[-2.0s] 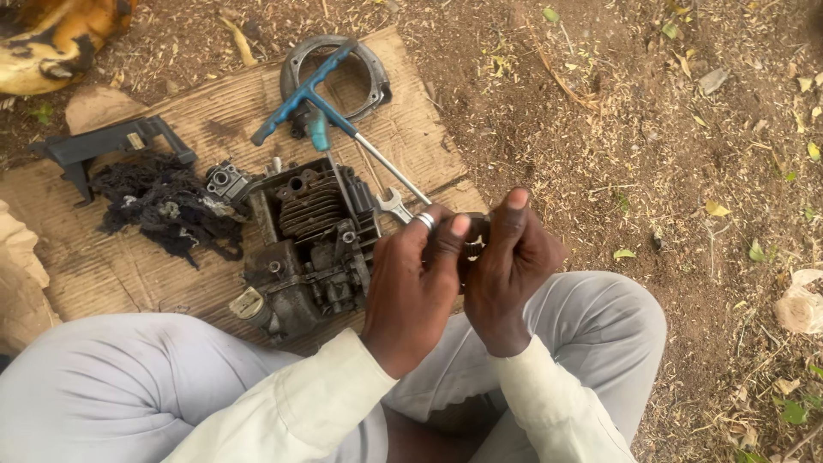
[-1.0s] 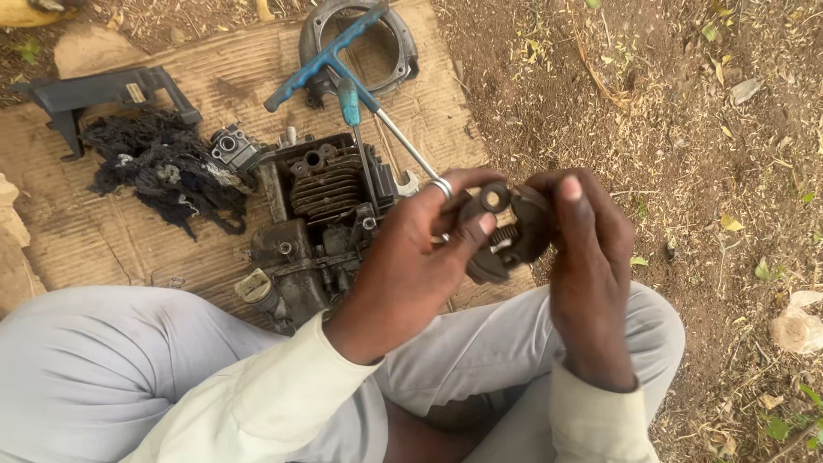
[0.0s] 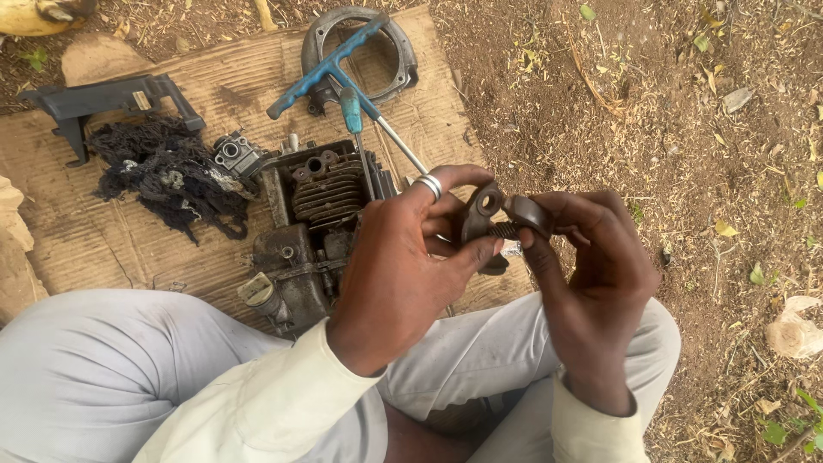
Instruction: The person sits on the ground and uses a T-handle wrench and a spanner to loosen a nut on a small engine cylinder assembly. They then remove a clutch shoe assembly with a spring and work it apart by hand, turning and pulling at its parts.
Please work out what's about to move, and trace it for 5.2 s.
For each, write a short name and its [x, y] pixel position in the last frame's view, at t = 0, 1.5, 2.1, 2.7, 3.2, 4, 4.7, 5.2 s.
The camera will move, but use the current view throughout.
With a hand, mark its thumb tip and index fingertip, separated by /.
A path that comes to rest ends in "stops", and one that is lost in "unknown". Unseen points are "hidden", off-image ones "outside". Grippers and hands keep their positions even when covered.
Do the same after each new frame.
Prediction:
curved dark metal clutch shoe: [477, 221] [497, 217] [490, 226] [471, 226] [453, 240] [470, 206] [501, 216] [485, 214]
curved dark metal clutch shoe: [530, 216] [592, 279] [589, 269] [610, 267] [601, 266] [579, 274] [572, 273] [563, 274]
small coil spring: [505, 230] [520, 240] [522, 223] [581, 212] [575, 221] [509, 224] [511, 232] [502, 235]
left hand: [496, 248]/[493, 180] [492, 261]/[516, 172] [472, 236]/[511, 182] [446, 183]/[515, 176] [436, 172]/[495, 224] [461, 227]/[496, 150] [485, 244]/[523, 171] [489, 240]/[501, 181]
right hand: [520, 233]/[538, 199] [517, 249]/[539, 227] [526, 228]/[538, 219] [592, 221]/[600, 209] [588, 236]/[598, 228] [516, 237]/[527, 216] [519, 241]/[524, 226] [515, 239]/[516, 228]

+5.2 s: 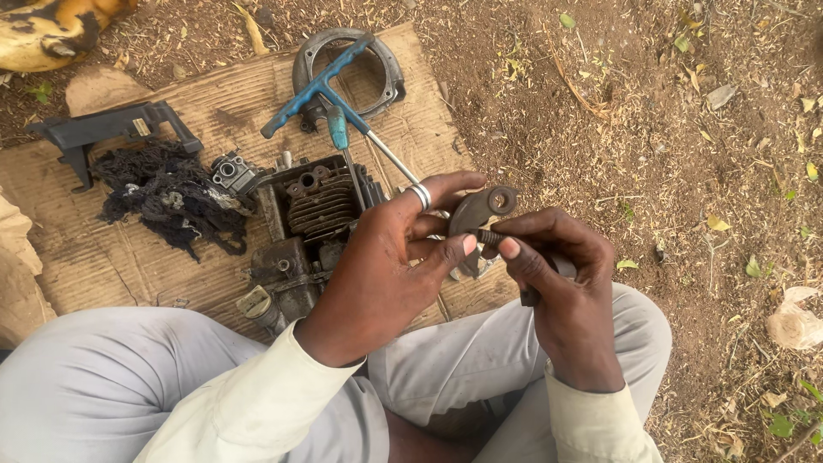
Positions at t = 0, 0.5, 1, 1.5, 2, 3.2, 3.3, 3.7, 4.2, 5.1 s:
curved dark metal clutch shoe: [471, 219] [446, 212] [438, 208] [442, 213] [443, 215] [446, 216] [445, 218] [445, 228] [448, 236] [444, 239]
curved dark metal clutch shoe: [550, 273] [514, 255] [503, 233] [502, 234] [500, 236] [495, 236] [496, 237] [492, 241] [500, 246] [497, 248]
small coil spring: [490, 238] [470, 224] [458, 228] [462, 233] [463, 233] [472, 232] [473, 234] [472, 246] hidden hidden
left hand: [475, 244]/[485, 186] [454, 223]/[459, 178] [447, 219]/[449, 179] [452, 223]/[454, 181] [453, 228]/[455, 182] [459, 230]/[458, 183] [460, 234]/[459, 184] [471, 252]/[471, 190] [479, 256]/[470, 199] [475, 253]/[470, 204]
right hand: [503, 242]/[504, 231] [531, 211]/[517, 211] [508, 229]/[505, 187] [511, 226]/[512, 187] [508, 230]/[514, 189] [502, 239]/[515, 190] [502, 238]/[508, 193] [505, 229]/[496, 215] stops

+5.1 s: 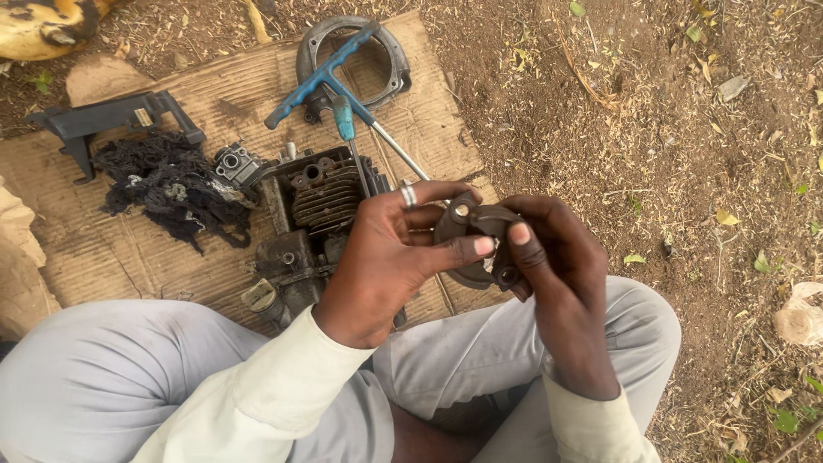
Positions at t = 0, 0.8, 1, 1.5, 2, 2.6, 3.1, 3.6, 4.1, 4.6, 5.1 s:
curved dark metal clutch shoe: [451, 233] [467, 248] [469, 250] [459, 242] [458, 239] [460, 232] [463, 231] [463, 234] [460, 238] [476, 244] [470, 246]
curved dark metal clutch shoe: [505, 242] [522, 258] [522, 260] [516, 259] [512, 257] [515, 237] [523, 229] [521, 237] [520, 250] [519, 245] [514, 246]
left hand: [484, 247]/[478, 197] [502, 264]/[506, 216] [505, 266]/[507, 218] [497, 263]/[491, 208] [494, 259]/[493, 193] [486, 255]/[489, 181] [494, 256]/[483, 193] [490, 256]/[480, 191] [481, 255]/[475, 201] [499, 264]/[505, 204] [490, 236]/[493, 204]
right hand: [517, 223]/[503, 208] [530, 239]/[515, 231] [542, 235]/[518, 229] [538, 235]/[506, 218] [531, 246]/[516, 203] [518, 236]/[518, 192] [532, 223]/[526, 179] [530, 229]/[517, 195] [522, 218]/[494, 203] [541, 219]/[513, 199] [539, 221]/[506, 202]

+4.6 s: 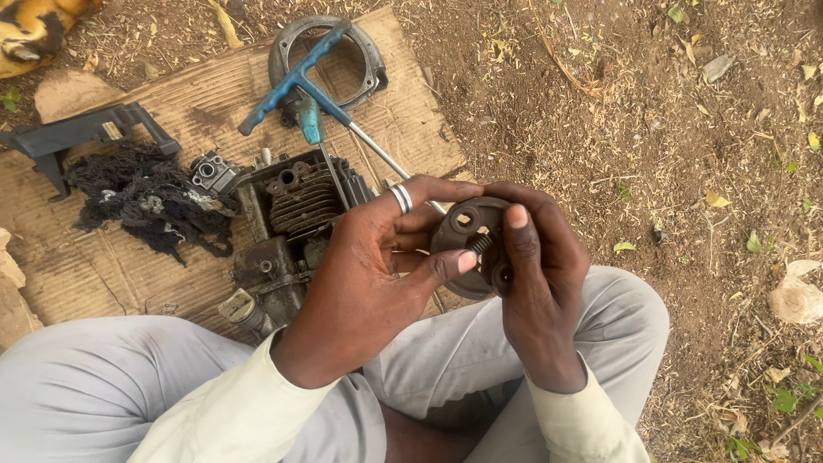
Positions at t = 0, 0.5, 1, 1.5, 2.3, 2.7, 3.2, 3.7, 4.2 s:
curved dark metal clutch shoe: [453, 242] [447, 244] [449, 248] [445, 248] [447, 251] [447, 252] [420, 258] [442, 264] [435, 267]
curved dark metal clutch shoe: [499, 239] [494, 241] [488, 251] [485, 251] [484, 262] [485, 259] [455, 267] [470, 267] [468, 265]
small coil spring: [478, 244] [470, 245] [472, 256] [467, 253] [470, 265] [470, 267] [441, 273] [456, 274] hidden
left hand: [475, 261]/[480, 199] [467, 232]/[469, 199] [466, 235]/[465, 213] [460, 235]/[470, 206] [473, 233]/[468, 217] [470, 233]/[456, 233] [441, 242]/[449, 239] [447, 247]/[455, 226] [446, 254]/[452, 235]
right hand: [519, 212]/[491, 194] [516, 214]/[484, 196] [498, 213]/[470, 212] [503, 214]/[473, 211] [503, 214]/[474, 224] [507, 221]/[476, 230] [473, 226]/[452, 240] [490, 232]/[465, 239] [496, 232]/[469, 233]

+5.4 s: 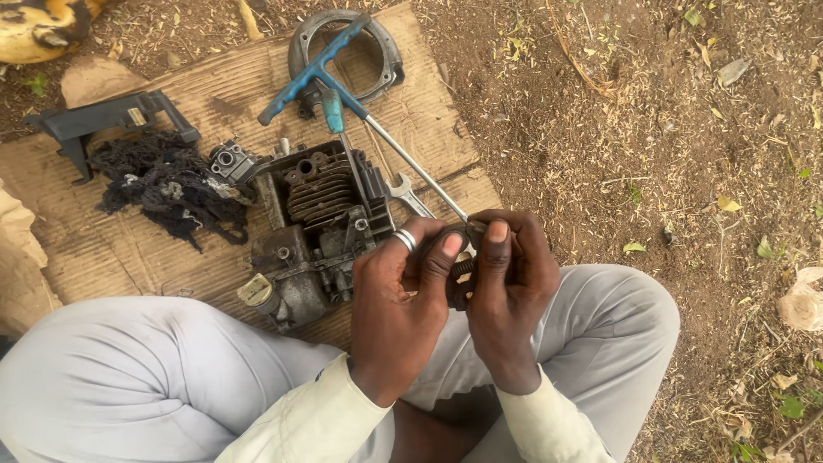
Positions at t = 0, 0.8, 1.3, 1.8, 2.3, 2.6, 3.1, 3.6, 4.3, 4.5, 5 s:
curved dark metal clutch shoe: [446, 257] [424, 246] [424, 248] [412, 225] [409, 212] [408, 211] [404, 228] [406, 232] [420, 238] [420, 244] [423, 247]
curved dark metal clutch shoe: [477, 262] [475, 247] [473, 251] [454, 226] [445, 207] [446, 207] [442, 238] [443, 246] [455, 251] [457, 254] [464, 264]
small coil spring: [462, 268] [454, 249] hidden hidden hidden hidden hidden [426, 244] [434, 250] [437, 251] [444, 256]
left hand: [459, 235]/[458, 242] [445, 221]/[439, 221] [450, 224]/[445, 215] [432, 204]/[415, 193] [448, 182]/[432, 179] [441, 182]/[428, 180] [424, 214]/[415, 203] [422, 221]/[419, 211] [432, 230]/[428, 225] [435, 229]/[432, 221] [439, 230]/[439, 220]
right hand: [497, 225]/[480, 226] [449, 260]/[454, 210] [449, 264]/[442, 211] [438, 238]/[434, 188] [427, 190]/[428, 178] [430, 189]/[429, 180] [438, 228]/[430, 210] [441, 233]/[440, 211] [455, 233]/[451, 215] [463, 234]/[456, 216] [475, 238]/[462, 219]

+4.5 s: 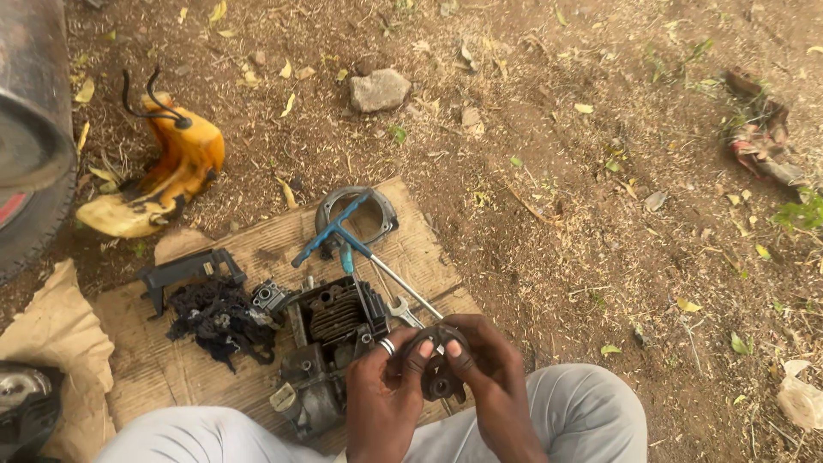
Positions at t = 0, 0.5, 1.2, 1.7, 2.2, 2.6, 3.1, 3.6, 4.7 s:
curved dark metal clutch shoe: [417, 356] [417, 358] [425, 357] [425, 358] [440, 348] [424, 349] [413, 348] [426, 362] [415, 369]
curved dark metal clutch shoe: [447, 364] [453, 372] [465, 371] [466, 370] [478, 351] [461, 375] [453, 357] [456, 378] [443, 380]
small coil spring: [431, 362] [436, 365] [446, 366] [446, 365] [443, 364] [441, 363] [434, 353] hidden [429, 381]
left hand: [427, 343]/[426, 337] [429, 343]/[430, 335] [435, 345]/[438, 344] [435, 348]/[440, 338] [432, 352]/[443, 337] [429, 368]/[437, 325] [424, 360]/[424, 315] [432, 355]/[435, 336] [423, 354]/[424, 345]
right hand: [450, 346]/[445, 331] [459, 348]/[449, 333] [471, 347]/[462, 332] [468, 348]/[461, 332] [466, 371]/[468, 336] [462, 380]/[461, 365] [463, 369]/[457, 350] [451, 355]/[448, 352] [446, 343]/[435, 340]

